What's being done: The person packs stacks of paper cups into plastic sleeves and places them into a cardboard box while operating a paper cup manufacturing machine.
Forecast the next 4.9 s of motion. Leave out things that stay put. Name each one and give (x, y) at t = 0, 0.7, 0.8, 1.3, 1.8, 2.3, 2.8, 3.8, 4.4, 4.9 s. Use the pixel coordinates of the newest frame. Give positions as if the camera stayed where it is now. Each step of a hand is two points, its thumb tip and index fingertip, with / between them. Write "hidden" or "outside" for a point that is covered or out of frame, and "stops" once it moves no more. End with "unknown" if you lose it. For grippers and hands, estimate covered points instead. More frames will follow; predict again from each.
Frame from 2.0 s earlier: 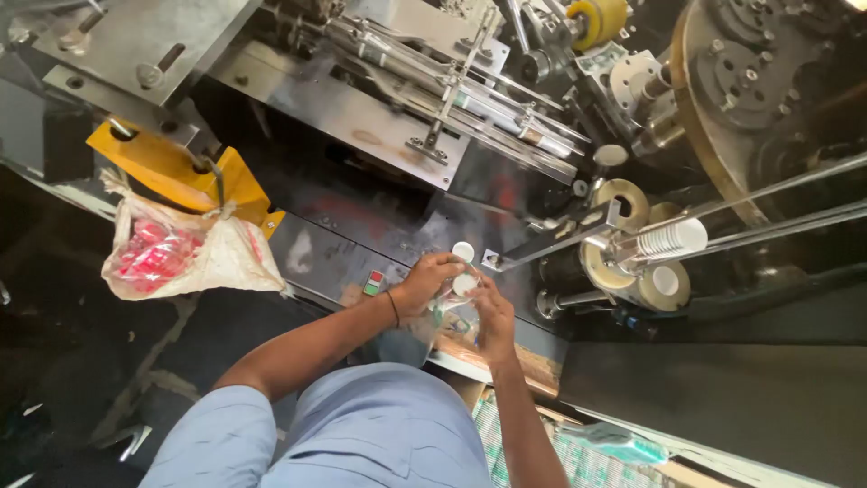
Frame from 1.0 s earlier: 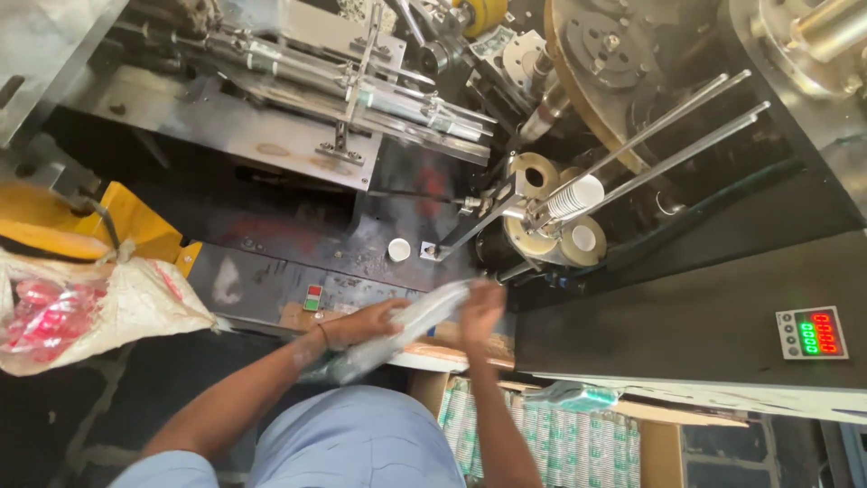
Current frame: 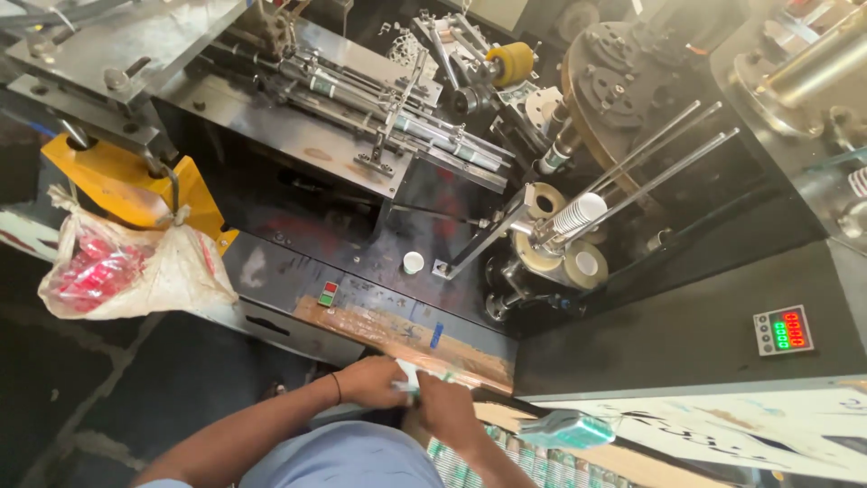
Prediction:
stack of paper cups in green-printed plastic sleeve: (406, 377) (430, 407) (420, 404) (410, 342) (399, 359) (394, 377) (398, 391) outside stops
left hand: (407, 399)/(404, 388) (411, 344)/(416, 341) (410, 332)/(412, 333) (394, 333)/(394, 331) (389, 351)/(394, 350) (386, 359)/(388, 351) (411, 361)/(412, 348) (349, 406)/(345, 400) (350, 413)/(346, 409) (447, 366)/(437, 359)
right hand: (416, 401)/(418, 381) (427, 334)/(414, 350) (431, 329)/(423, 350) (389, 349)/(388, 343) (395, 358)/(401, 360) (377, 383)/(404, 341) (399, 388)/(432, 359) outside outside (776, 483)/(801, 479)

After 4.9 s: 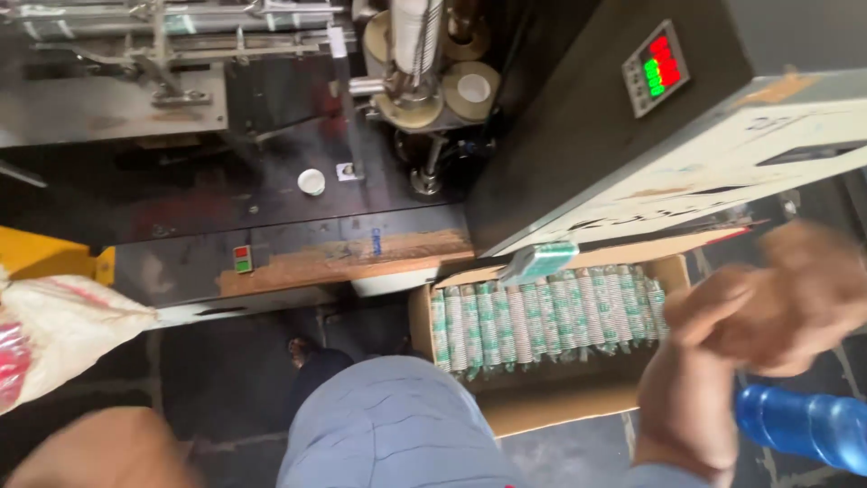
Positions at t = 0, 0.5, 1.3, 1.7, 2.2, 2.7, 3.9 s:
left hand: (297, 297)/(295, 291) (204, 262)/(199, 264) (183, 238)/(172, 242) (220, 252)/(222, 262) (221, 263)/(217, 268) (224, 265)/(217, 269) (211, 258)/(210, 261)
right hand: (697, 245)/(730, 226) (726, 95)/(755, 92) (757, 124)/(747, 114) (452, 201)/(453, 201) (456, 194)/(461, 189) (460, 189)/(469, 182) (390, 202)/(389, 202)

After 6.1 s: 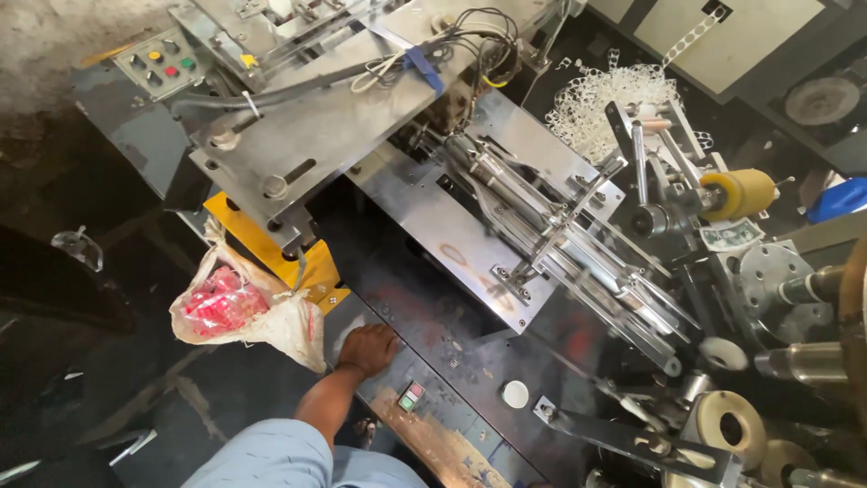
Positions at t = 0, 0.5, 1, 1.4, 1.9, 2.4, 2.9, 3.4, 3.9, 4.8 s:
left hand: (396, 340)/(389, 337) (399, 339)/(392, 337) (394, 339)/(385, 336) (386, 328)/(376, 325) (383, 323)/(371, 321) (379, 323)/(368, 321) stops

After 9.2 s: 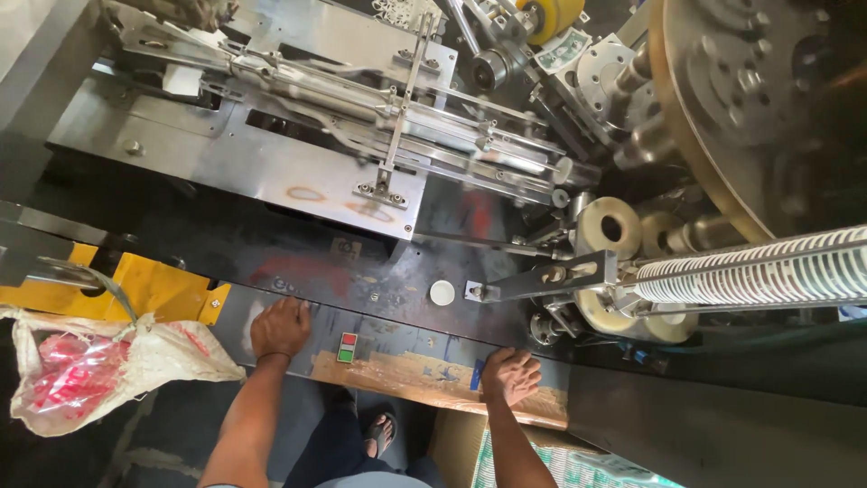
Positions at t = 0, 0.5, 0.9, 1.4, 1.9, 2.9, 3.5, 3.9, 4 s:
long unwrapped stack of paper cups: (759, 272) (759, 272) (759, 272) (759, 272) (759, 272) (759, 272) (759, 272) (759, 272) (772, 254)
left hand: (305, 304)/(294, 311) (305, 304)/(294, 313) (306, 304)/(295, 312) (307, 304)/(296, 311) (307, 305)/(297, 312) (304, 308)/(294, 313) (298, 306)/(289, 310) (293, 319)/(282, 323) (290, 318)/(281, 322)
right hand: (509, 348)/(519, 356) (511, 348)/(521, 356) (511, 348)/(521, 357) (511, 349)/(520, 358) (511, 349)/(519, 359) (511, 349)/(522, 356) (494, 352)/(513, 353) (623, 323)/(656, 329) (633, 298)/(705, 278)

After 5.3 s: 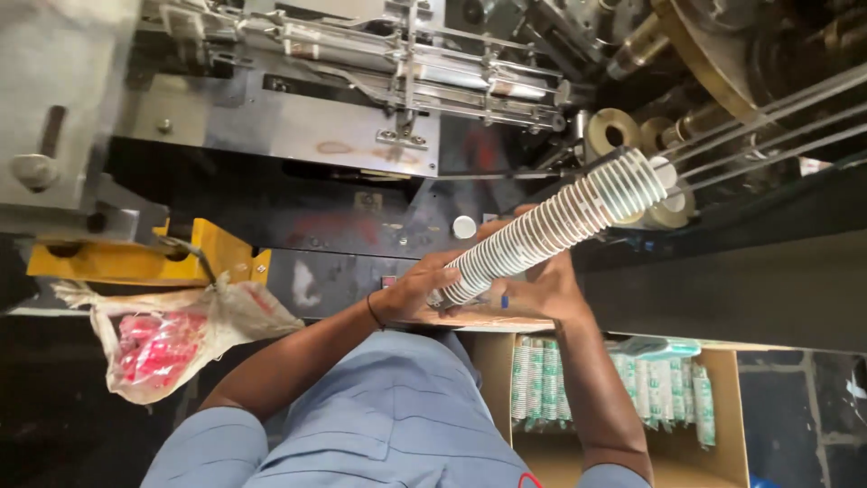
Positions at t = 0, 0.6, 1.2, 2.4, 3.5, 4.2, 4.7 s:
long unwrapped stack of paper cups: (553, 228) (532, 193) (516, 242) (461, 290) stops
single paper cup with green print: hidden hidden hidden hidden hidden (551, 302) (509, 297)
left hand: (459, 279)/(486, 261) (381, 260)/(406, 261) (453, 285)/(444, 240) (470, 309)/(472, 278) (498, 313)/(501, 285) stops
right hand: (493, 285)/(520, 209) (471, 231)/(483, 213) (458, 272)/(473, 235) (502, 302)/(497, 292) (508, 303)/(505, 303) (547, 311)/(549, 306) (510, 306)/(511, 302)

